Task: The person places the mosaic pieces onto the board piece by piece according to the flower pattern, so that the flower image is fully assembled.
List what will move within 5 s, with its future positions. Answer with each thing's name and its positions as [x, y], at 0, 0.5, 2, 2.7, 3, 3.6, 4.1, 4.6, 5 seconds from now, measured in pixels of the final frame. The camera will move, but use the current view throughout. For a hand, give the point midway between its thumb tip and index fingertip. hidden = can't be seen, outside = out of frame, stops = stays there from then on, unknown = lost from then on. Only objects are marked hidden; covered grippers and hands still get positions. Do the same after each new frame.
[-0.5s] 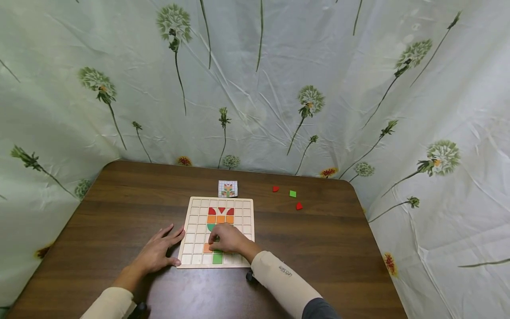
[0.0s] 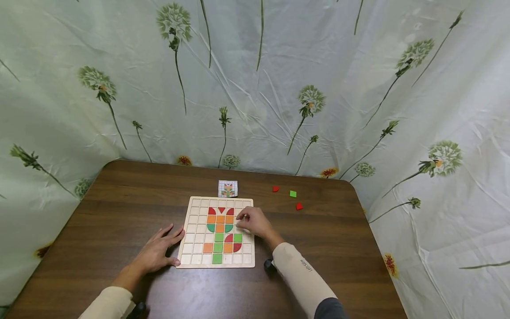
green square tile: [293, 193] [293, 193] [292, 195] [278, 200] [268, 203] [247, 214] [229, 221] [210, 229] [201, 235]
right hand: [234, 224] [278, 202] [290, 197] [277, 201] [267, 204] [246, 214] [226, 222] [207, 230] [199, 235]

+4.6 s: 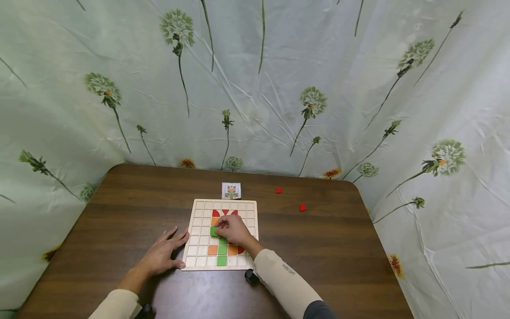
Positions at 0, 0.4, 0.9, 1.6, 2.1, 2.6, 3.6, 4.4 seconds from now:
green square tile: [214, 231] [206, 237] stops
right hand: [212, 232] [204, 238] [201, 241] [200, 240] [211, 229] [252, 212] [301, 207] [301, 210]

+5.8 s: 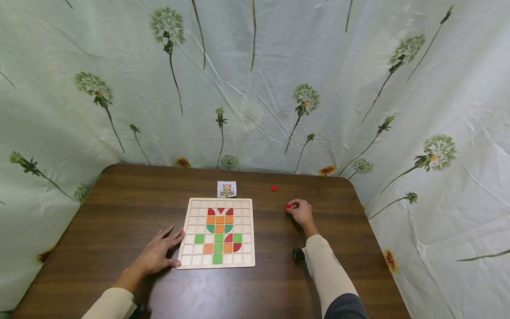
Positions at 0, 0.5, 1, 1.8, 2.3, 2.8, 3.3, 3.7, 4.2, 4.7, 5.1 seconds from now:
red quarter-circle tile: [288, 206] [269, 209] [250, 215] [224, 228] [211, 233] [203, 238] [198, 246] stops
right hand: [286, 209] [267, 211] [247, 217] [220, 228] [208, 235] [200, 241] [195, 248] [195, 250] stops

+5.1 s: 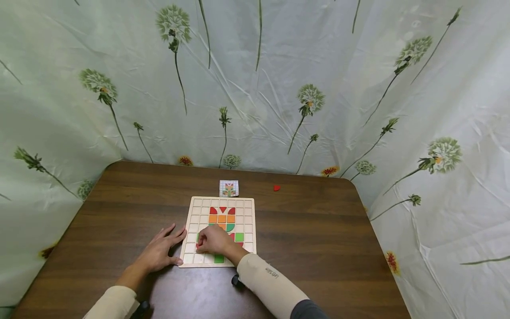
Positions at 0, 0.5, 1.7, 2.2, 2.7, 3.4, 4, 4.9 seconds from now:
right hand: [195, 251] [195, 250] [231, 214] [261, 197] [273, 190] [274, 191] [273, 192] [267, 199]

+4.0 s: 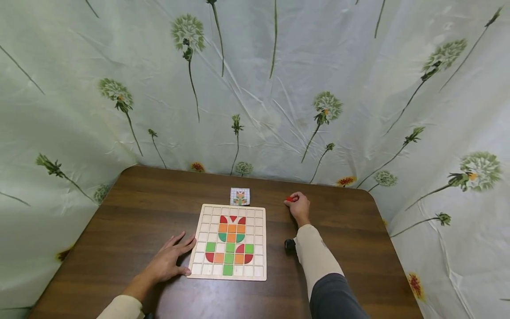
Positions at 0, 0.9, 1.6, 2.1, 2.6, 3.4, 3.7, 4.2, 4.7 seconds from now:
red quarter-circle tile: [290, 199] [284, 207] [276, 216] [267, 220] [253, 227] [236, 233] [228, 239] [219, 246] [219, 248]
right hand: [286, 202] [279, 209] [270, 219] [263, 222] [251, 229] [233, 232] [224, 238] [216, 245] [215, 246]

